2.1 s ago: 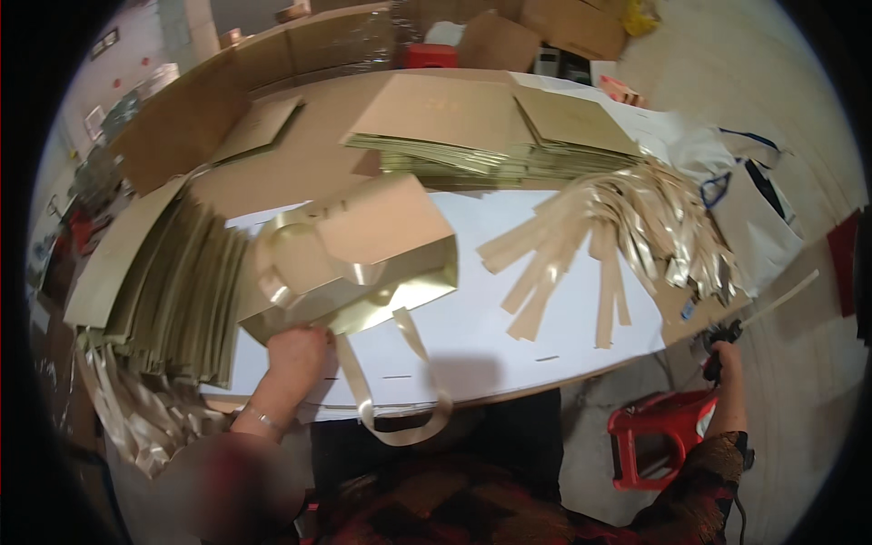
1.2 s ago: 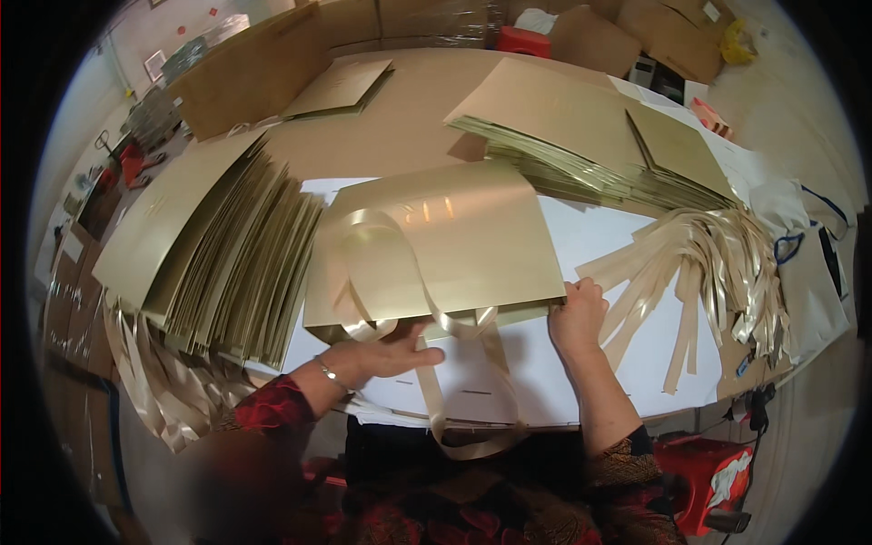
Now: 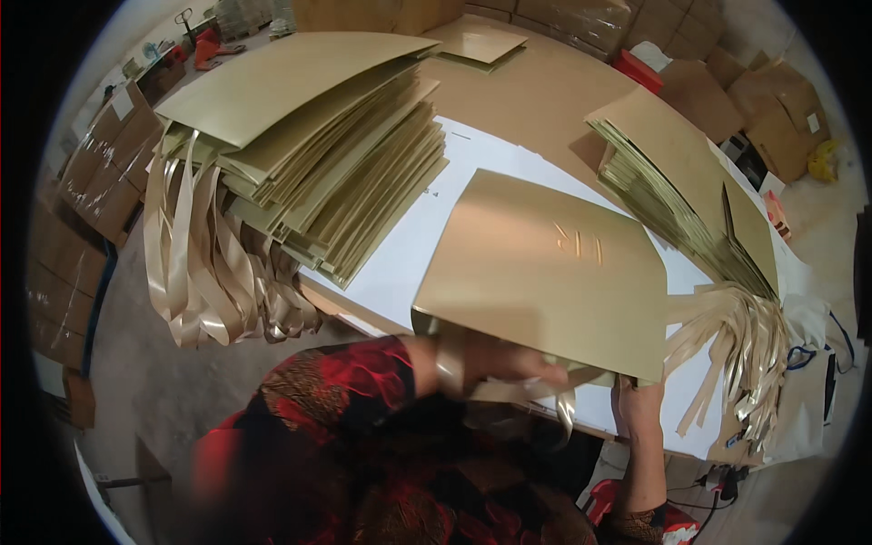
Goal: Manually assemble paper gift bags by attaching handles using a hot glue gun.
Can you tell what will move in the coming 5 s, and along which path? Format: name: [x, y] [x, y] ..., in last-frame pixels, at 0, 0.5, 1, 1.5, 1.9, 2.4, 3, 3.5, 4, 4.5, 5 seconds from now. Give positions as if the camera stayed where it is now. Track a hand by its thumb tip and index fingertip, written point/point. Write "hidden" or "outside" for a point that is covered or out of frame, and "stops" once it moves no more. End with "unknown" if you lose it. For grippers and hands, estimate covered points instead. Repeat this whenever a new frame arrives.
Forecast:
gold paper gift bag: [548, 279] [540, 309] [544, 348] [540, 337] [560, 331] [255, 30] [285, 81] [297, 71] [277, 67] stops
gold paper gift bag: [661, 157] [661, 157] [661, 157] [661, 157] [661, 157] [661, 157] [661, 157] [673, 156] [547, 301] [570, 279] [545, 249]
left hand: [553, 374]/[569, 333] [513, 421]/[533, 386] [391, 460]/[430, 444] [408, 290]/[422, 315] [408, 387]/[419, 371] [160, 88]/[178, 46] [238, 134]/[245, 136] [202, 100]/[209, 82] [534, 461]/[553, 456] [578, 307]/[564, 297] [507, 245]/[499, 234]
right hand: [626, 366]/[628, 356] [623, 403]/[628, 395] [605, 459]/[622, 414] [680, 351]/[667, 363] [628, 425]/[621, 407] [330, 75]/[338, 83] [476, 121]/[497, 86] [676, 230]/[680, 227] [563, 399]/[572, 381] [531, 386]/[534, 374] [617, 329]/[617, 315]

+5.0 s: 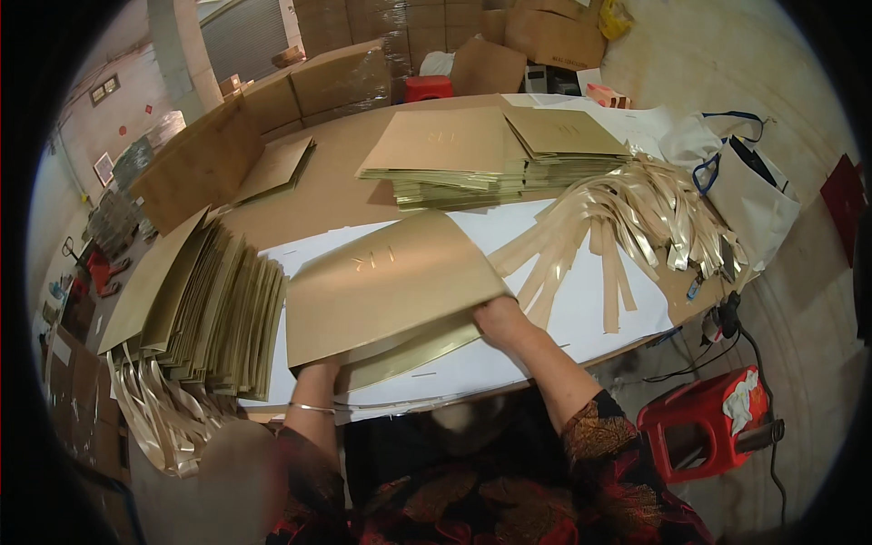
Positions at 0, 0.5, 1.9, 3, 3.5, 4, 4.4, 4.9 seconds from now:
gold paper gift bag: [392, 289] [398, 283] [379, 266] [376, 277] [362, 286] [366, 268] stops
champagne satin ribbon: [542, 293] [559, 285] [498, 367] [511, 387] [475, 394] [448, 443] stops
left hand: [355, 306]/[351, 302] [408, 364]/[387, 337] [409, 333]/[406, 314] [379, 359]/[378, 362] [404, 327]/[397, 317] [427, 298]/[422, 289] [425, 298]/[425, 294] [424, 298]/[425, 298]
right hand: [473, 304]/[468, 294] [536, 333]/[531, 324] [406, 352]/[412, 360] [657, 424]/[667, 405] [566, 330]/[574, 325] [445, 320]/[448, 327] [435, 314]/[440, 321] [434, 318]/[438, 321]

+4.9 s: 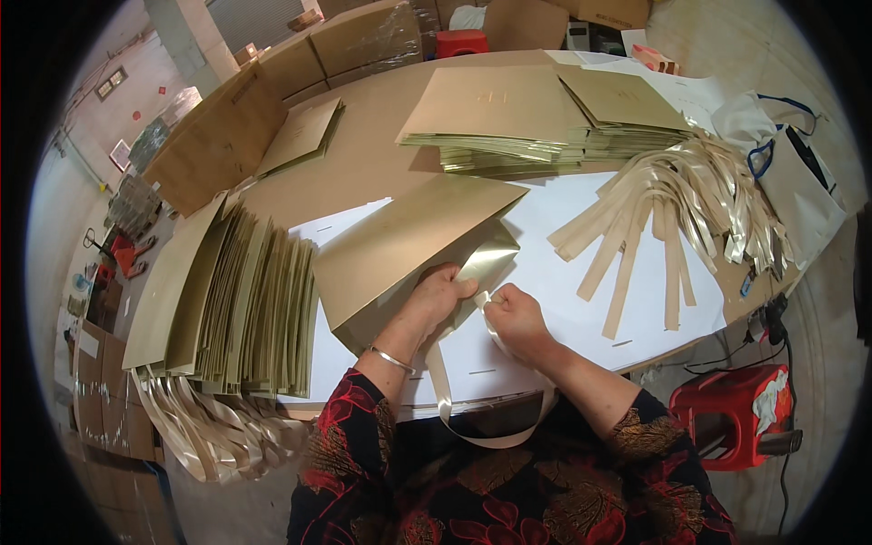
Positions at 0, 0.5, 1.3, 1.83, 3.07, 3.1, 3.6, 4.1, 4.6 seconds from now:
gold paper gift bag: [413, 253] [413, 255] [406, 269] [433, 252] [444, 252] stops
black and red hot glue gun: [768, 322] [768, 322] [768, 322] [768, 322] hidden hidden hidden [772, 322] [729, 314]
left hand: [477, 284]/[477, 283] [478, 285]/[472, 280] [396, 338]/[392, 324] [402, 342]/[400, 331] [490, 333]/[496, 321] [490, 333]/[497, 322] [488, 339]/[490, 329] [498, 338]/[490, 309] [493, 314]/[491, 302]
right hand: [488, 306]/[492, 308] [480, 307]/[492, 320] [445, 298]/[437, 280] [510, 293]/[507, 281] [541, 288]/[541, 291] [541, 290]/[541, 292] [730, 259]/[733, 251] [764, 319]/[762, 327] [726, 355]/[717, 311]

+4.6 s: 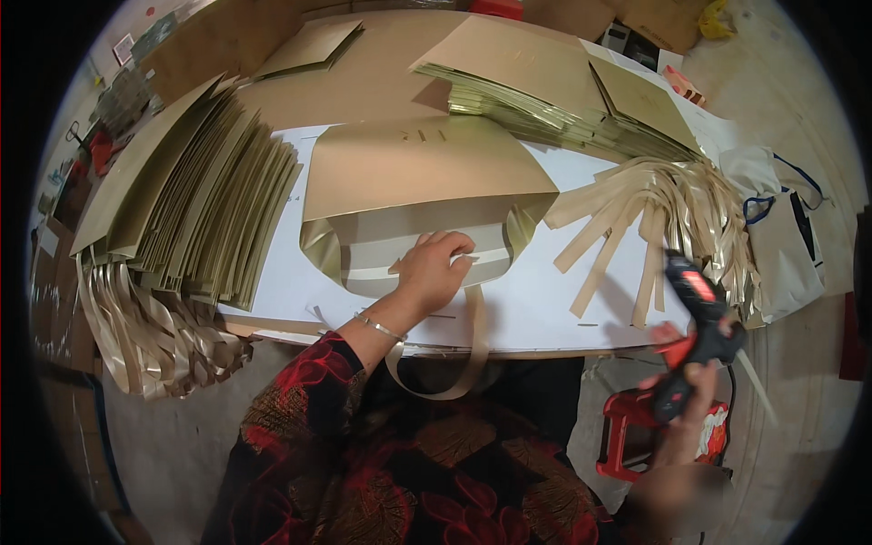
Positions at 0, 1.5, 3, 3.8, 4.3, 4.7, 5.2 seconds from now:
gold paper gift bag: [425, 188] [420, 179] [427, 181] [436, 184] [434, 166] [436, 169] [428, 176]
black and red hot glue gun: [699, 327] [496, 306] [426, 278] [549, 297] [748, 344] [730, 359] [726, 351]
left hand: [464, 261]/[464, 249] [380, 326]/[390, 312] [381, 336]/[389, 329] [388, 334]/[399, 325] [369, 248]/[383, 232] [397, 235]/[406, 211] [499, 272]/[502, 231]
right hand: [691, 364]/[688, 321] [500, 356]/[494, 344] [426, 328]/[422, 302] [563, 354]/[562, 304] [728, 356]/[742, 343] [733, 350]/[733, 350] [516, 238]/[525, 228]

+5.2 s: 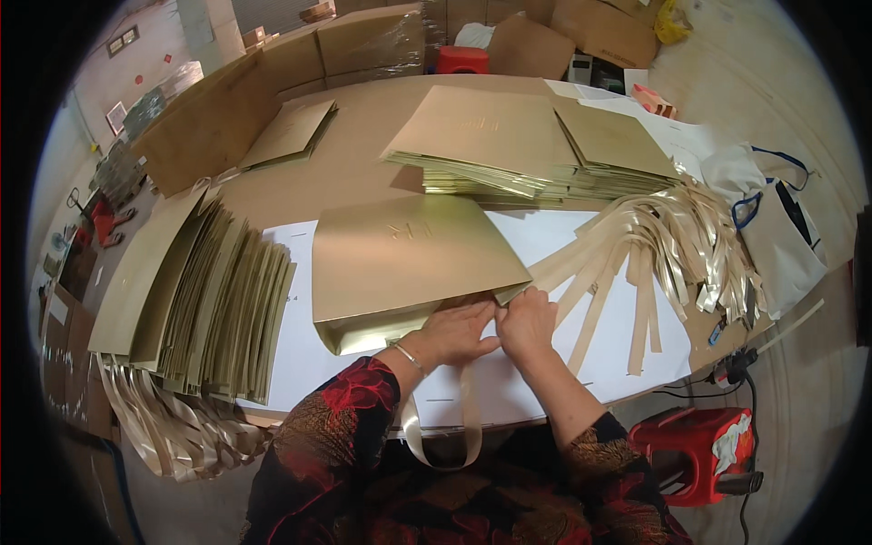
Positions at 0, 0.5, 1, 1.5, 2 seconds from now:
gold paper gift bag: [413, 263] [411, 269] [412, 271] [403, 282] [336, 296]
left hand: [492, 346]/[491, 304] [393, 372]/[378, 329] [429, 377]/[414, 328] [445, 318]/[428, 296] [374, 341]/[377, 326]
right hand: [505, 309]/[513, 297] [511, 306]/[515, 300] [515, 306]/[515, 298] [566, 342]/[562, 325] [580, 347]/[580, 343]

